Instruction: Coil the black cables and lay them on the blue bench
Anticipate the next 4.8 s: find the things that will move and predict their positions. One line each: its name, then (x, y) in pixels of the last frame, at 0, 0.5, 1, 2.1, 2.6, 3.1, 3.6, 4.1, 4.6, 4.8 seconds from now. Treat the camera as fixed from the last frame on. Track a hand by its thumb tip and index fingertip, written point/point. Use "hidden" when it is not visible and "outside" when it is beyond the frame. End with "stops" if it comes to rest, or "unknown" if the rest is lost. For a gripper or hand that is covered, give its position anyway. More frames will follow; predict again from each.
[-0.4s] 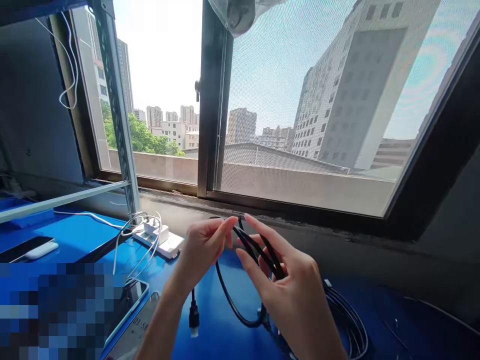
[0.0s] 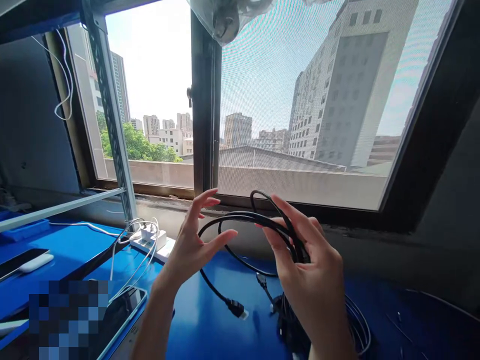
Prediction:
black HDMI cable: (251, 240) (269, 250) (222, 250) (221, 251) (250, 242) (244, 238) (252, 218) (246, 240) (255, 248) (246, 240)
left hand: (233, 226)/(217, 194) (234, 225)/(236, 201) (207, 205)/(192, 244) (205, 214)/(191, 237) (241, 227)/(236, 251) (260, 248)/(263, 258) (229, 207)/(231, 215) (227, 217)/(232, 213) (242, 214)/(240, 227) (232, 210)/(231, 212)

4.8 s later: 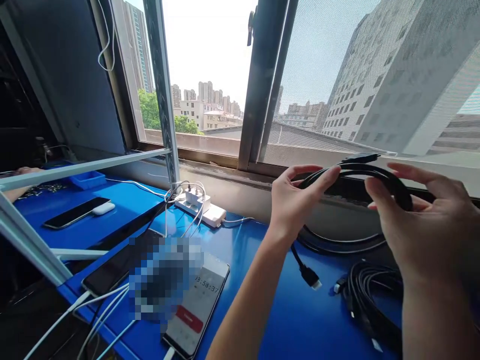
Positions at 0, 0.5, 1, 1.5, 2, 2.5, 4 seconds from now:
black HDMI cable: (349, 208) (344, 212) (344, 217) (322, 213) (332, 219) (316, 219) (285, 243)
left hand: (335, 167)/(324, 171) (333, 170)/(321, 177) (329, 171)/(318, 187) (328, 180)/(306, 191) (333, 170)/(294, 196) (306, 171)/(300, 193) (266, 245)/(263, 245)
right hand: (361, 170)/(379, 161) (359, 177)/(359, 173) (356, 181)/(372, 167) (332, 187)/(345, 187) (353, 181)/(321, 175) (325, 183)/(323, 172) (302, 234)/(302, 229)

